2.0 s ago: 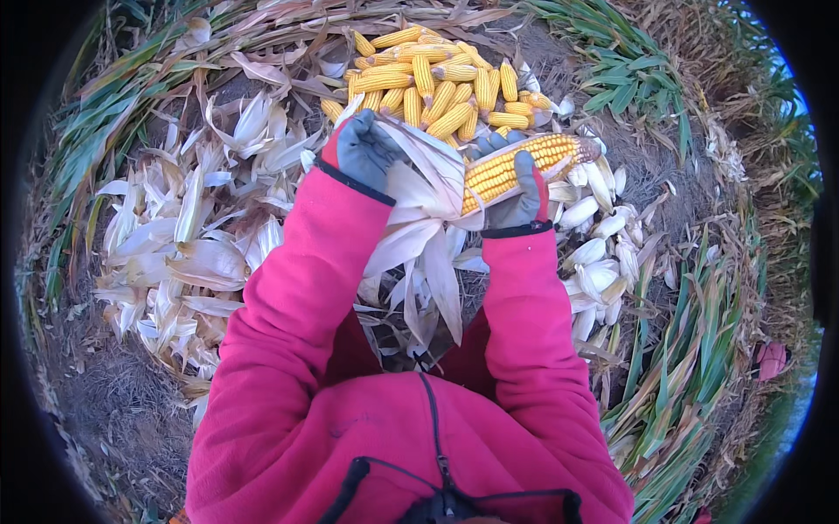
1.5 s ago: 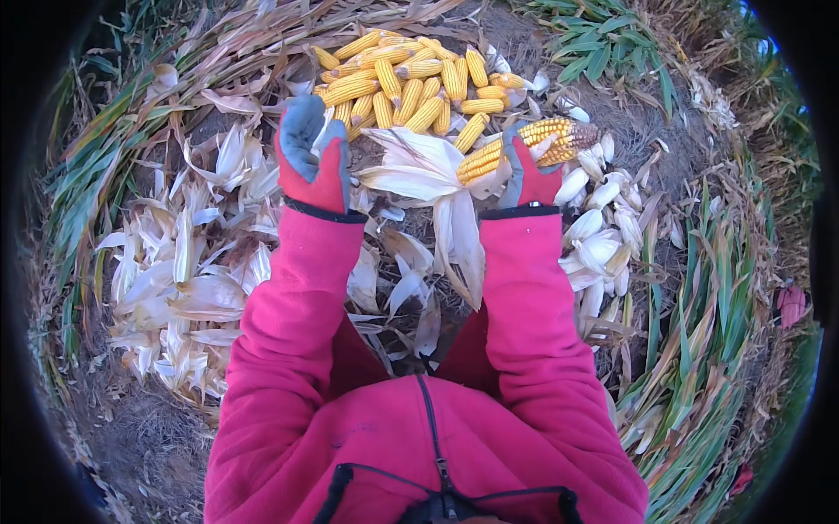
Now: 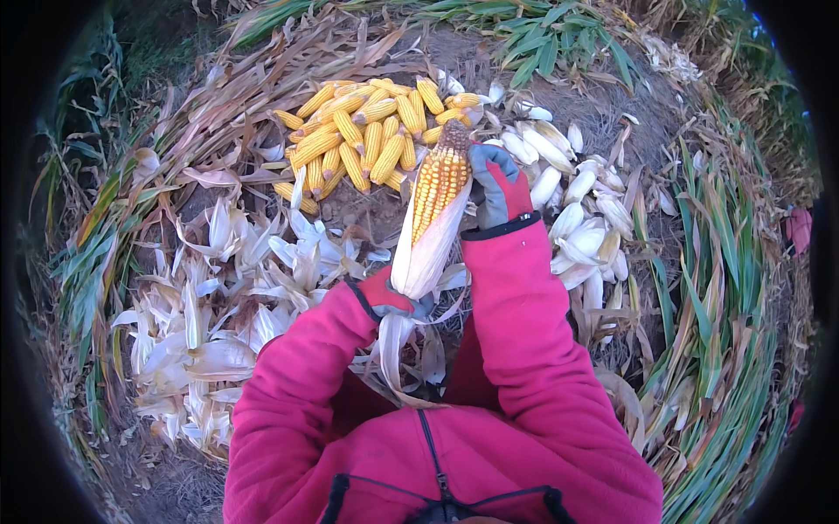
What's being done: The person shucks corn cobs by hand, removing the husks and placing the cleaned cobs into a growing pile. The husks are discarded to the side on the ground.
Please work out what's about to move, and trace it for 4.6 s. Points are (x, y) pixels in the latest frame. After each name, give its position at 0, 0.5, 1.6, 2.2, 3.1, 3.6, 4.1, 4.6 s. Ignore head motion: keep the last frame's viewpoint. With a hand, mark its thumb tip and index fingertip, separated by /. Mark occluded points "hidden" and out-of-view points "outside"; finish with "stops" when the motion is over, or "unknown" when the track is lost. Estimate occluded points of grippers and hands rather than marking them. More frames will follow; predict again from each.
large yellow corn cob: (435, 199) (405, 182) (426, 198) (436, 204) (346, 149) (374, 166) (426, 186) (343, 286)
bunch of pale corn husks: (400, 314) (393, 322) (393, 322) (390, 317) (364, 272) (370, 316) (420, 346) (415, 367)
left hand: (410, 315)/(435, 282) (402, 312)/(426, 296) (400, 324)/(432, 294) (397, 321)/(420, 293) (327, 208)/(375, 199) (375, 266)/(389, 238) (428, 283)/(413, 235) (439, 308)/(448, 279)
right hand: (475, 153)/(472, 155) (496, 154)/(479, 157) (470, 169)/(464, 157) (482, 165)/(473, 157) (447, 190)/(437, 210) (480, 147)/(439, 138) (409, 194)/(417, 173) (360, 320)/(342, 253)

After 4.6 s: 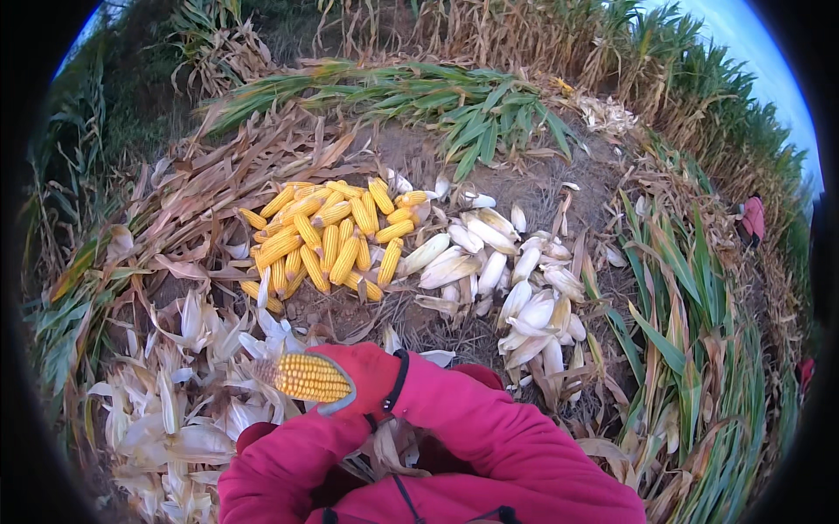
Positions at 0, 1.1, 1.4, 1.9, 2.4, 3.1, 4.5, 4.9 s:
large yellow corn cob: (312, 379) (465, 269) (406, 284) (392, 286) (391, 277) (385, 289) (354, 367) (400, 360)
bunch of pale corn husks: (387, 448) (142, 333) hidden hidden hidden hidden hidden hidden
thin husk strip: hidden (374, 346) (301, 338) (330, 317) (252, 321) (284, 357) (422, 441) hidden
left hand: (402, 394)/(407, 367) (156, 330)/(111, 339) (301, 356)/(268, 315) (333, 348)/(336, 327) (257, 320)/(276, 318) (313, 322)/(336, 303) (411, 457)/(397, 474) (381, 462)/(378, 426)
right hand: (330, 405)/(310, 349) (452, 255)/(436, 253) (389, 267)/(372, 266) (352, 296)/(337, 279) (369, 279)/(350, 266) (369, 283)/(354, 277) (321, 378)/(321, 361) (367, 341)/(367, 357)

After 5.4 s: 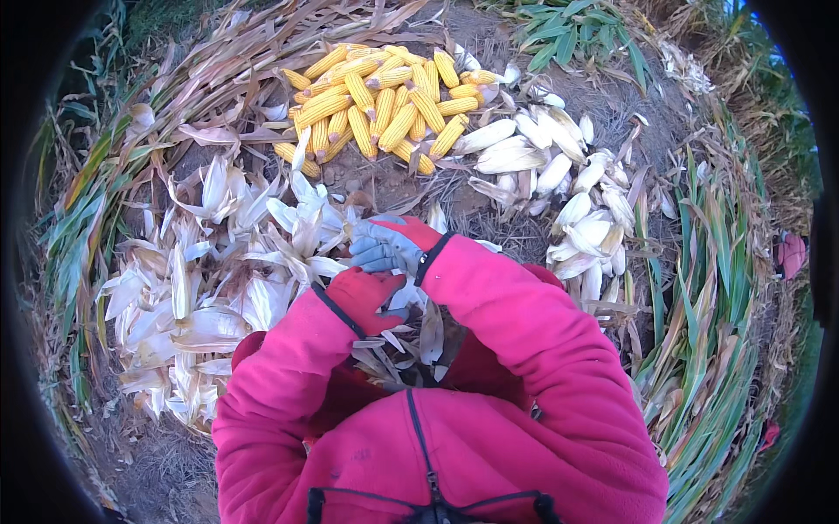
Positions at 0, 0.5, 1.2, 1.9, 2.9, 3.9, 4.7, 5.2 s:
corn cob with reddish tip: hidden hidden (602, 224) (602, 224) (588, 217) (370, 190) (362, 161) (285, 166)
left hand: (398, 321)/(404, 278) (393, 291)/(397, 252) (399, 290)/(404, 252) (399, 302)/(404, 261) (406, 301)/(412, 264) (411, 217)/(384, 177) (403, 197)/(390, 164) (324, 166)/(308, 148)
right hand: (368, 218)/(359, 233) (557, 210)/(520, 199) (583, 246)/(583, 255) (546, 278)/(551, 278) (575, 236)/(577, 235) (393, 139)/(403, 126) (452, 104)/(433, 106) (417, 162)/(420, 164)

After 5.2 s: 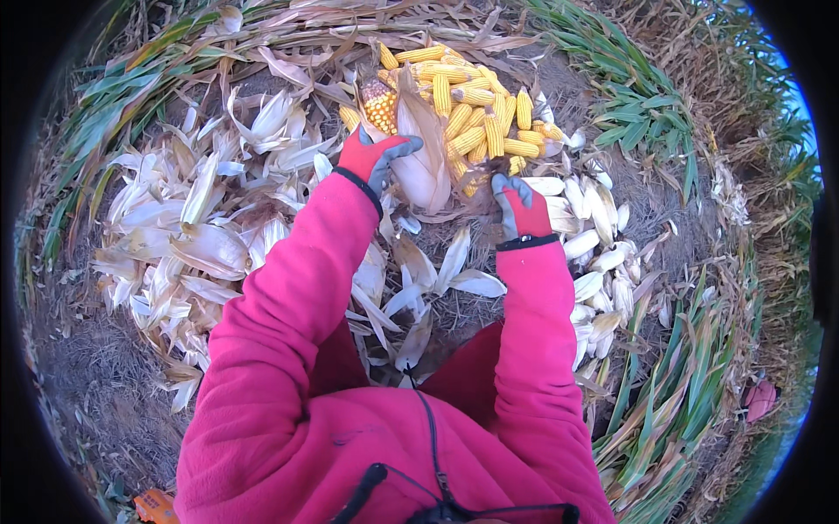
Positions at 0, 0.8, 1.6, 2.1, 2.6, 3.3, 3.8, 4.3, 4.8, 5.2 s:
corn cob with reddish tip: (397, 128) (440, 178) (477, 202) (444, 188) (487, 203) (505, 225) (522, 214) (501, 166) (444, 183) (438, 199)
bunch of pinkish corn husks: hidden hidden hidden hidden hidden hidden (446, 305) (445, 296) (430, 308) (440, 320)
left hand: (415, 147)/(405, 124) (401, 132)/(409, 122) (425, 163)/(441, 165) (399, 144)/(419, 165) (459, 197)/(463, 184) (476, 365)/(460, 353) (486, 266)/(493, 188) (494, 197)/(483, 154) (432, 135)/(435, 122) (417, 153)/(414, 151)
right hand: (492, 184)/(491, 188) (461, 250)/(478, 190) (487, 265)/(491, 202) (495, 188)/(466, 152) (514, 170)/(482, 157) (543, 187)/(520, 179) (537, 185)/(552, 166) (464, 226)/(489, 186) (411, 244)/(457, 182) (418, 253)/(461, 185)

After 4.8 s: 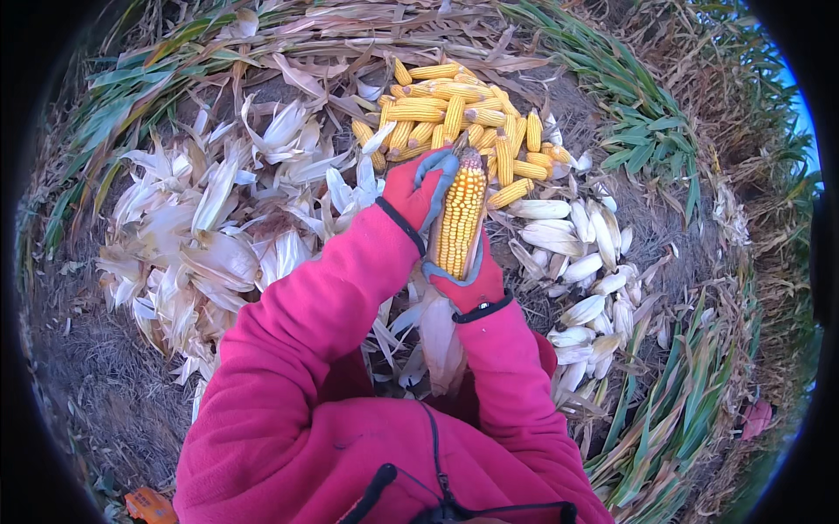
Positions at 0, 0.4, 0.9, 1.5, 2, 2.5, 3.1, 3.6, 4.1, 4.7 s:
corn cob with reddish tip: (460, 214) (454, 228) (451, 229) (450, 243) (444, 219) (562, 254) (499, 239) (509, 254) (504, 253) (415, 279)
bunch of pinkish corn husks: (442, 334) (451, 345) (441, 342) (430, 344) (417, 305) (474, 288) (437, 327) (448, 354) (430, 362) (418, 375)
left hand: (451, 165)/(452, 151) (433, 181)/(430, 178) (427, 168)/(433, 161) (435, 170)/(470, 188) (407, 140)/(421, 156) (450, 250)/(424, 273) (478, 279)/(493, 236) (476, 323)/(495, 281) (467, 327)/(489, 292) (474, 338)/(497, 317)
right hand: (425, 272)/(471, 211) (431, 279)/(475, 214) (426, 287)/(456, 225) (432, 321)/(419, 266) (447, 259)/(470, 201) (616, 243)/(583, 221) (497, 247)/(517, 214) (532, 237)/(530, 221) (521, 275)/(509, 224) (419, 328)/(437, 265)

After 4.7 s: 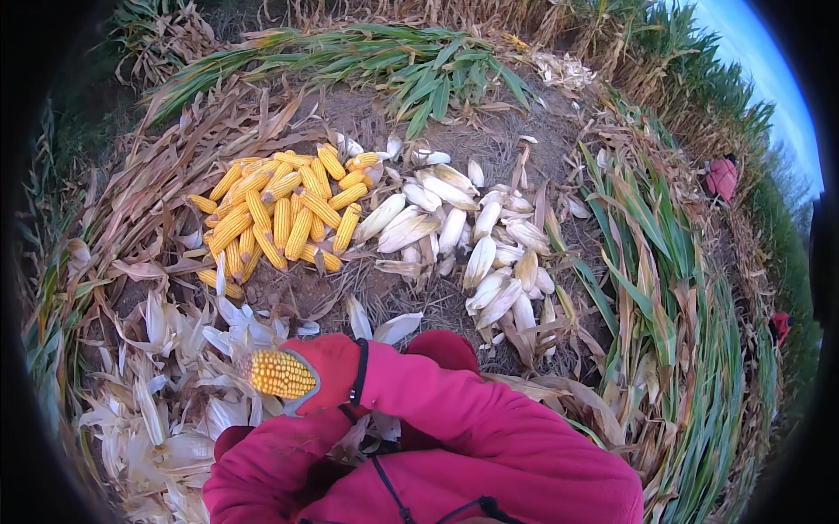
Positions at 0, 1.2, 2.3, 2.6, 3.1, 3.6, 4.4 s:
corn cob with reddish tip: (285, 375) (325, 343) hidden hidden hidden hidden hidden
corn ear in white husk: (499, 303) (499, 303) (499, 303) (499, 303) (499, 303) (502, 308) (267, 378)
left hand: (379, 375)/(380, 346) (303, 334)/(293, 331) (276, 323)/(269, 300) (207, 314)/(211, 300) (206, 325)/(214, 314) (246, 326)/(254, 322) (280, 350)/(311, 325)
right hand: (303, 410)/(282, 356) (333, 309)/(310, 322) (315, 333)/(284, 301) (423, 323)/(406, 297) (485, 321)/(494, 331) (491, 311)/(491, 313) (341, 264)/(346, 224)

